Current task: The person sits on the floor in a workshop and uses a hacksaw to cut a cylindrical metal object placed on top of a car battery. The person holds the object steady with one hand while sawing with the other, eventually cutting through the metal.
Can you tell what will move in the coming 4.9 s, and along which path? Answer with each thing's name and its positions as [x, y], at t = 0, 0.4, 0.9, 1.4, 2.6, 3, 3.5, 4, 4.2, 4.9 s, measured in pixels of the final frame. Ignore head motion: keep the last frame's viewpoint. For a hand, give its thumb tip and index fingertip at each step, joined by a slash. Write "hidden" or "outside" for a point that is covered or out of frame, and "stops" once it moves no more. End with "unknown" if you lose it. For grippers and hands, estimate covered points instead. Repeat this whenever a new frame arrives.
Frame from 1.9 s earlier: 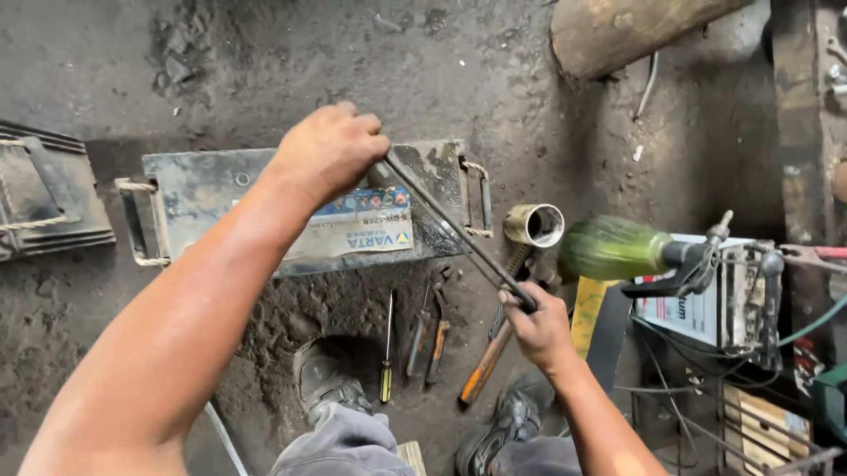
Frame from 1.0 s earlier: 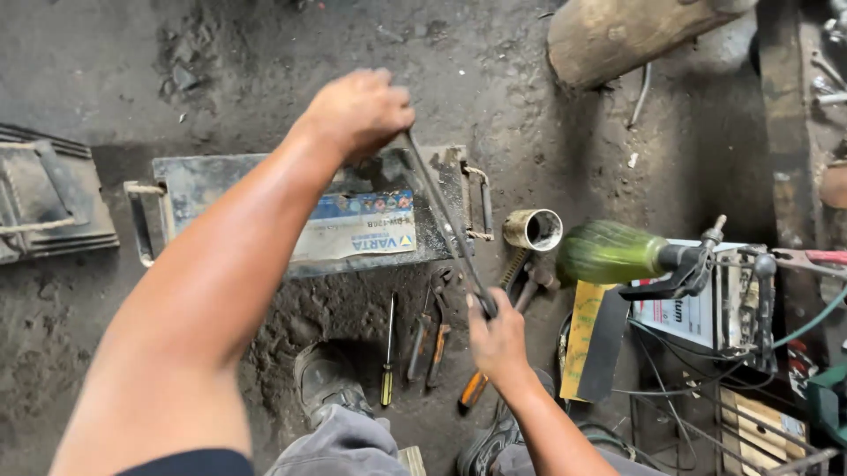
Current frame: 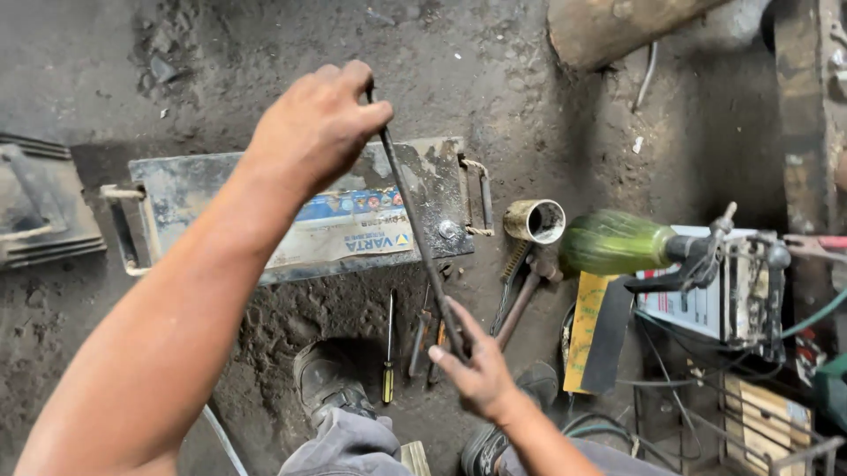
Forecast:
metal-framed hacksaw: [416, 231] [443, 199] [403, 231] [396, 242] [456, 243] [453, 246] [447, 240] [448, 241] [457, 236] [461, 244]
small dark hollow metal cylinder: hidden [346, 256] [288, 227] [291, 253] stops
left hand: [361, 119]/[372, 116] [377, 248]/[374, 244] [318, 258]/[310, 236] [382, 367]/[387, 319] [417, 351]/[408, 299] [418, 344]/[410, 300] [411, 335]/[411, 299] [414, 334]/[414, 298] [415, 333]/[414, 292] [417, 348]/[413, 291]
right hand: [436, 351]/[450, 299] [395, 347]/[419, 296] [407, 362]/[407, 320] [393, 394]/[380, 334] [476, 186]/[492, 181] [477, 185]/[495, 181] [474, 179]/[498, 166] [476, 171]/[504, 163] [491, 169]/[511, 161] [488, 183]/[507, 179]

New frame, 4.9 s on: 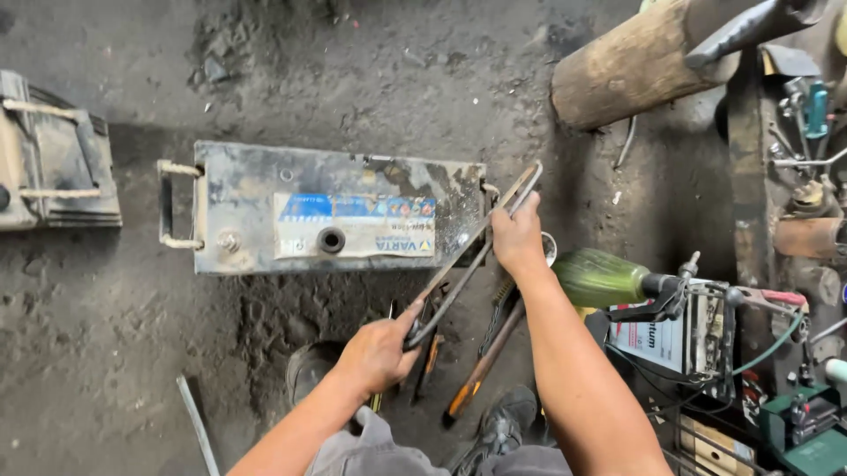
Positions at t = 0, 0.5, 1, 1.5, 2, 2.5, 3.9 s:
metal-framed hacksaw: [467, 259] [462, 252] [433, 154] [396, 171] [387, 177] stops
small dark hollow metal cylinder: [331, 241] [331, 241] [331, 241] [331, 241] [336, 234] [402, 240] [463, 244]
left hand: [418, 351]/[420, 297] [429, 330]/[427, 299] [430, 268]/[405, 224] [402, 273]/[394, 251] [345, 233]/[323, 201] [408, 252]/[414, 215] [462, 260]/[470, 229]
right hand: [500, 207]/[515, 206] [491, 199]/[504, 188] [532, 201]/[532, 187] [490, 258]/[487, 234] [476, 279]/[470, 261] [574, 357]/[568, 341] [606, 404]/[602, 370]

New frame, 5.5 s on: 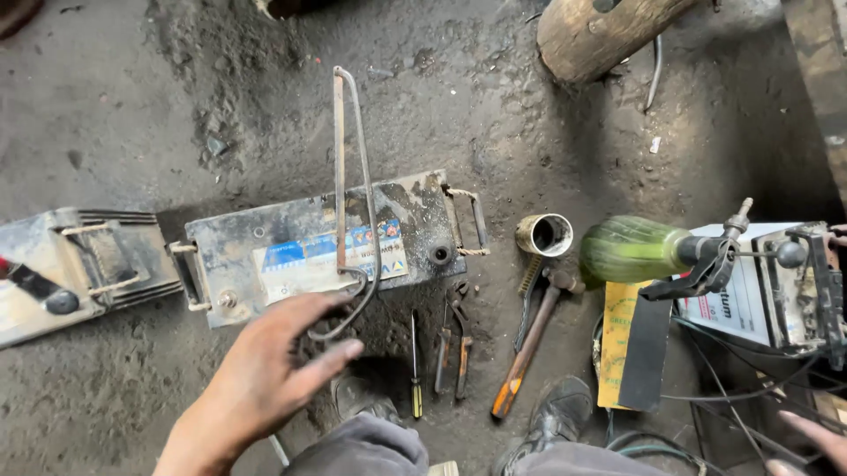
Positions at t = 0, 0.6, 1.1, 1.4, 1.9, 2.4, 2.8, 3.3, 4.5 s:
small dark hollow metal cylinder: [441, 254] [441, 254] [441, 254] [428, 254] [434, 250] [436, 252] [434, 252] [435, 251] [440, 285]
left hand: [357, 346]/[346, 294] outside [415, 350]/[381, 332] [444, 263]/[406, 236] [446, 257]/[427, 243] [448, 254]/[429, 244] [453, 257]/[424, 236] [448, 251]/[430, 244] [315, 220]/[290, 243]

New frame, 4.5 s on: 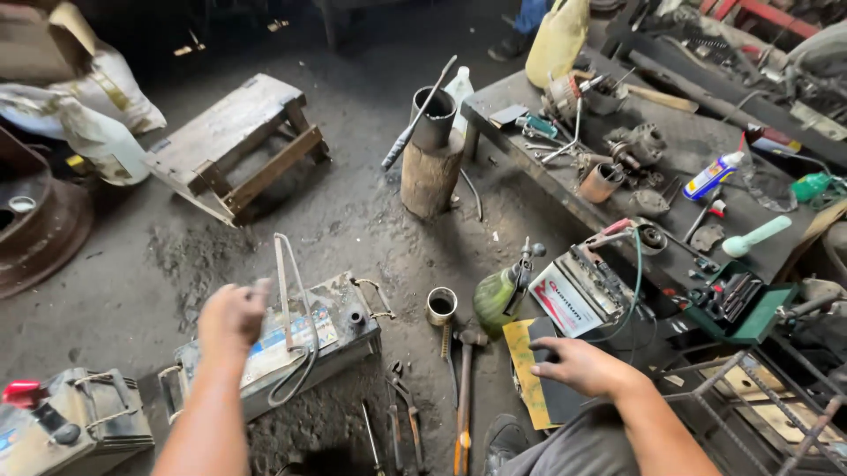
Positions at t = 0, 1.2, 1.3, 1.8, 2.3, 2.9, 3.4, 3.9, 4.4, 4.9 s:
left hand: [269, 284]/[255, 311] [251, 367]/[230, 333] [255, 376]/[230, 341] [279, 410]/[265, 384] [371, 320]/[342, 311] [369, 318]/[353, 316] [374, 320]/[350, 315] [369, 319]/[356, 317] [372, 319]/[354, 320] [375, 319]/[342, 312]
right hand: [534, 371]/[533, 347] [603, 463]/[594, 434] [562, 418]/[553, 385] [488, 390]/[478, 359] [517, 430]/[503, 381] [496, 422]/[482, 376] [499, 419]/[485, 366] stops

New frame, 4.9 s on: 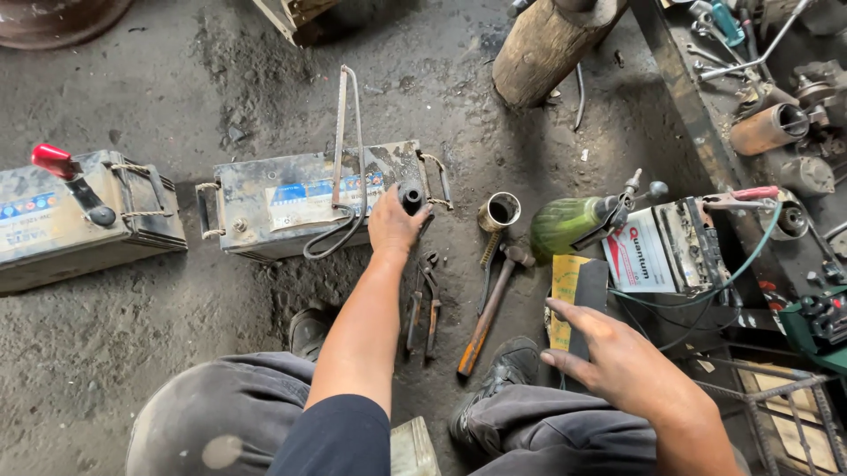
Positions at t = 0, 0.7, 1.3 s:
small dark hollow metal cylinder: [412, 198] [415, 221] [415, 221]
left hand: [431, 208]/[396, 188] [255, 194]/[256, 183] [256, 236]/[244, 200]
right hand: [548, 363]/[549, 302] [560, 365]/[563, 313] [562, 369]/[566, 319]

